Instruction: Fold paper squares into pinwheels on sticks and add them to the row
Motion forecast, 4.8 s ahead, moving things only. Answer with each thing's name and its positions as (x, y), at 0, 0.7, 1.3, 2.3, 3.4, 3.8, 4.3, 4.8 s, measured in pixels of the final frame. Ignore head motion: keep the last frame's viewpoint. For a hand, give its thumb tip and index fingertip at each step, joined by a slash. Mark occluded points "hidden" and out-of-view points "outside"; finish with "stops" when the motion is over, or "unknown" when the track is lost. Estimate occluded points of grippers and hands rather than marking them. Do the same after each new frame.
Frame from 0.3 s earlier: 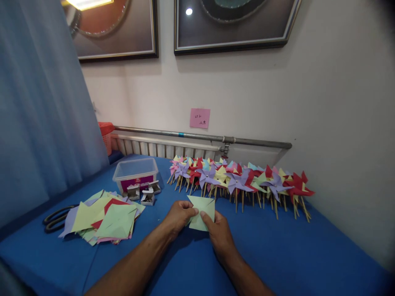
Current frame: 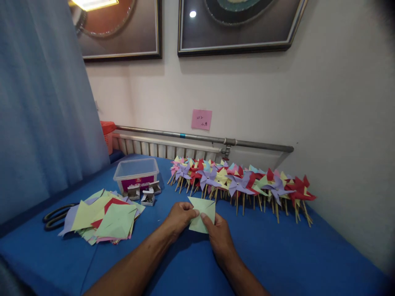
right hand: (201, 211)/(197, 208) (199, 212)/(198, 209) (200, 211)/(199, 208) (204, 209)/(203, 209) (200, 210)/(205, 211) (207, 207)/(203, 207) stops

